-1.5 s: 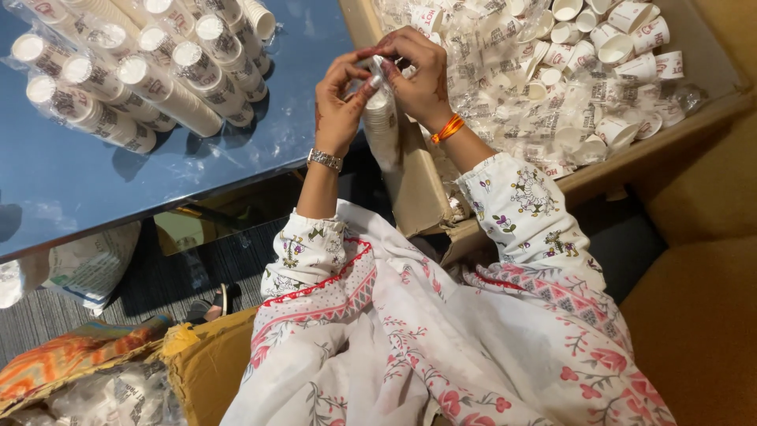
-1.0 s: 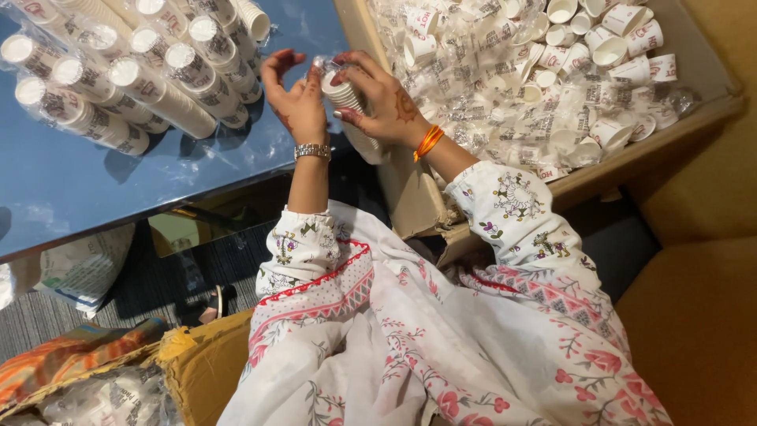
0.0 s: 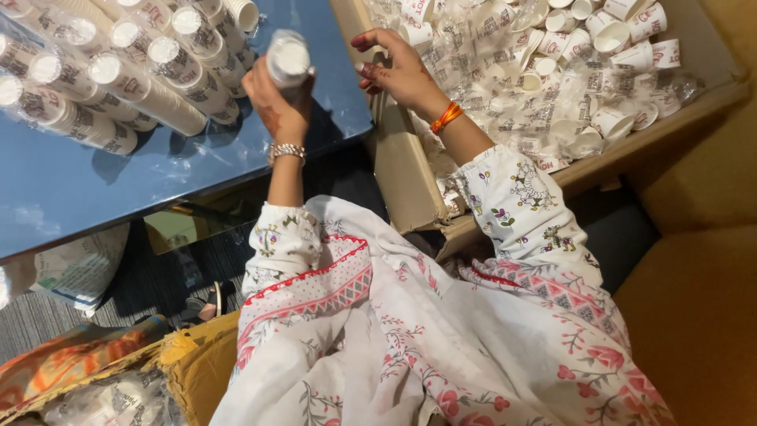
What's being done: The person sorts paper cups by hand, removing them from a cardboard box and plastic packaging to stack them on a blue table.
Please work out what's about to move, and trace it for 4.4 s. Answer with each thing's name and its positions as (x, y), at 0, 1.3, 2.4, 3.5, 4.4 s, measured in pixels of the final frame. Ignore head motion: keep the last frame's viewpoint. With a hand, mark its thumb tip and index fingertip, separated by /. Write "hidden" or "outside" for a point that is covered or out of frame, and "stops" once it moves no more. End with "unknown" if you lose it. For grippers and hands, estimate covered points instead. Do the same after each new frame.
plastic-wrapped stack of paper cups: (287, 64) (231, 34) stops
tall unwrapped stack of paper cups: hidden hidden (449, 25) (440, 28) (442, 48)
left hand: (321, 72)/(280, 52) (444, 34)/outside (457, 42)/(453, 3) (458, 42)/(447, 3) (457, 62)/outside
right hand: (357, 65)/(353, 47) (486, 35)/(487, 18) (455, 50)/(464, 9) (449, 91)/(444, 67) (468, 28)/(456, 14)

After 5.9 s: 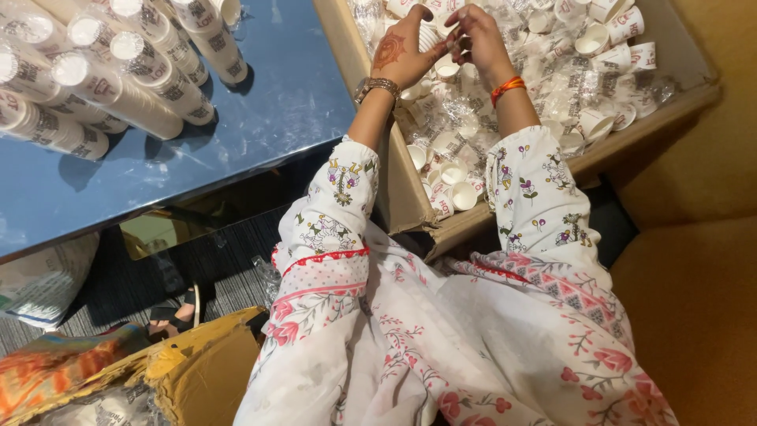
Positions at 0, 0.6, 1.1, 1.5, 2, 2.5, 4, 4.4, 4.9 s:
tall unwrapped stack of paper cups: (428, 39) (429, 37) (427, 38) (425, 37) (423, 33) (419, 25) (427, 31) stops
left hand: (446, 45)/(429, 17) (450, 43)/(431, 14) (448, 46)/(431, 17) (446, 46)/(428, 15) (441, 42)/outside (434, 23)/outside (444, 33)/(423, 10) (444, 31)/(420, 4) (442, 43)/(421, 13)
right hand: (461, 13)/(450, 26) (418, 97)/(421, 86) (426, 94)/(431, 84) (462, 25)/(461, 18) (434, 19)/(437, 21) (397, 127)/(391, 130) (397, 105)/(400, 81) (403, 115)/(408, 99) (458, 9)/(455, 22)

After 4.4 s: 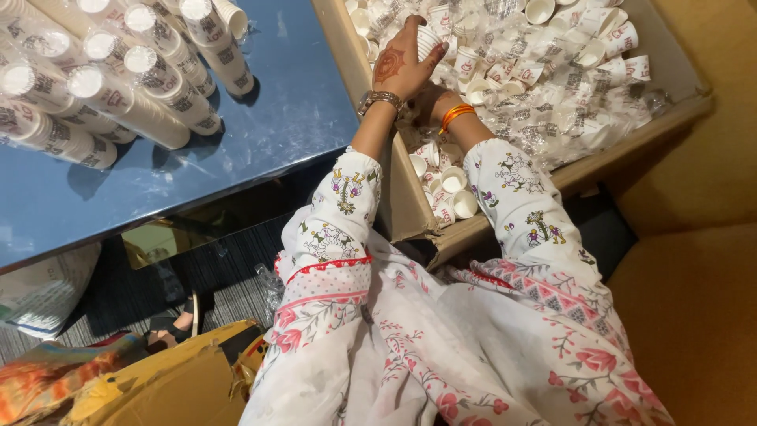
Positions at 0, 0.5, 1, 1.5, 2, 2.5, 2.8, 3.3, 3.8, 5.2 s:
tall unwrapped stack of paper cups: (427, 44) (429, 46) (435, 48) (430, 49) (429, 46) (426, 45) (427, 48) (427, 45) (440, 46) (437, 25)
left hand: (444, 45)/(421, 19) (442, 56)/(422, 28) (445, 62)/(431, 28) (446, 59)/(428, 29) (446, 52)/(427, 22) (444, 52)/(425, 24) (442, 53)/(424, 24) (446, 54)/(423, 17) (448, 69)/(438, 23) (444, 40)/(433, 23)
right hand: (404, 125)/(409, 109) (457, 24)/(455, 36) (452, 26)/(436, 43) (467, 17)/(452, 32) (392, 125)/(382, 111) (390, 124)/(381, 117) (419, 105)/(412, 100) (482, 8)/(482, 1) (467, 16)/(434, 12) outside

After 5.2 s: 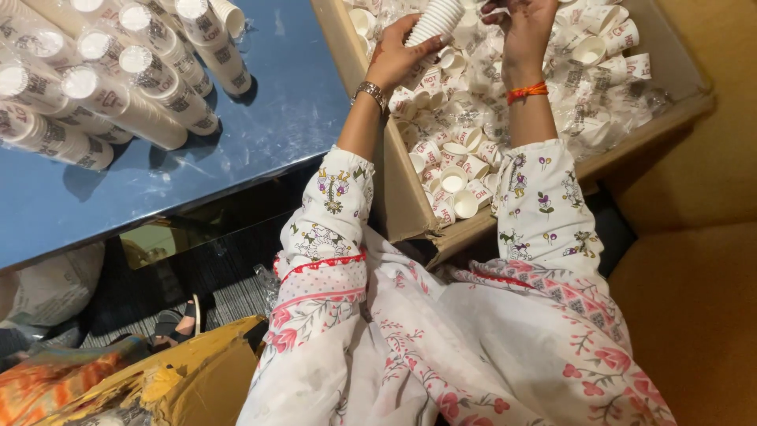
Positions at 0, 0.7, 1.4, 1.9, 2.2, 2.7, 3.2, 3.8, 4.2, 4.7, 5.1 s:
tall unwrapped stack of paper cups: (435, 22) (438, 29) (433, 25) (432, 25) (435, 29) (443, 47) (444, 40) (424, 31) (426, 32) (428, 30) (437, 37)
left hand: (443, 38)/(432, 20) (447, 50)/(434, 30) (445, 41)/(426, 20) (443, 39)/(424, 14) (444, 43)/(423, 16) (450, 71)/(435, 39) (447, 70)/(433, 37) (439, 51)/(425, 20) (437, 47)/(420, 8) (439, 46)/(423, 13) (452, 57)/(436, 19)
right hand: outside (475, 9)/(467, 9) (426, 121)/(422, 87) (484, 31)/outside (500, 11)/outside (470, 32)/outside (458, 24)/(462, 4) (471, 21)/(460, 14) (439, 101)/(441, 92) (454, 102)/(453, 86) outside

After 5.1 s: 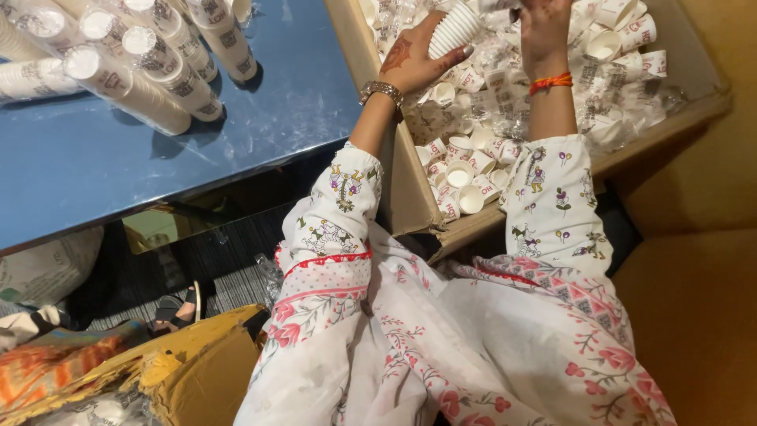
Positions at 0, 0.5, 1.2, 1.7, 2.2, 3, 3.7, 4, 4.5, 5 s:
left hand: (467, 52)/(452, 12) (460, 46)/(440, 6) (460, 44)/(441, 2) (463, 44)/(443, 4) (463, 47)/(439, 4) (461, 45)/(441, 6) (459, 48)/(439, 8) (460, 45)/(440, 8) (464, 51)/(444, 24) (466, 57)/(444, 34)
right hand: outside outside/(480, 10) (461, 88)/(458, 85) (463, 71)/(452, 52) (496, 8)/(495, 5) (440, 93)/(446, 72) (469, 101)/(458, 88) (469, 72)/(457, 65) unknown

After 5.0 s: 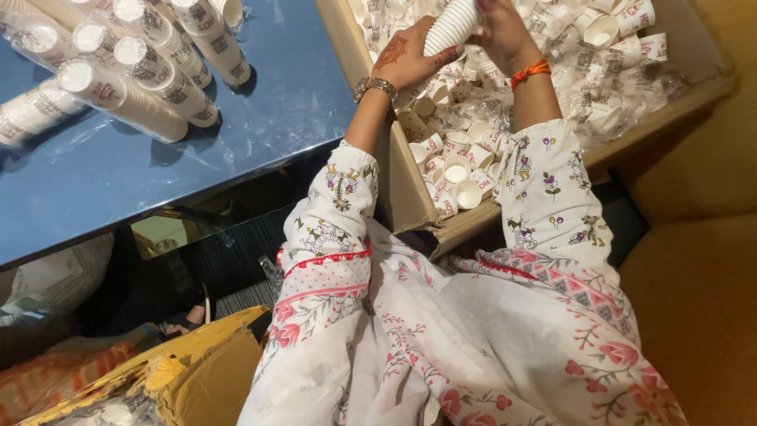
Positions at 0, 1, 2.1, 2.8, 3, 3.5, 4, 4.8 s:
tall unwrapped stack of paper cups: (452, 27) (434, 32) (286, 66) stops
short stack of printed paper cups: hidden hidden hidden hidden hidden (453, 75) (462, 1) (473, 14)
left hand: (459, 52)/(437, 30) (450, 45)/outside (325, 88)/(271, 60) (442, 67)/(450, 56) (449, 84)/(448, 70) (444, 96)/(431, 70) (469, 3)/outside (485, 11)/outside
right hand: outside (441, 30)/(425, 31) (492, 49)/(490, 41) (489, 55)/(488, 45) (492, 41)/(489, 31) (458, 92)/(446, 81) (478, 1)/outside (475, 14)/outside

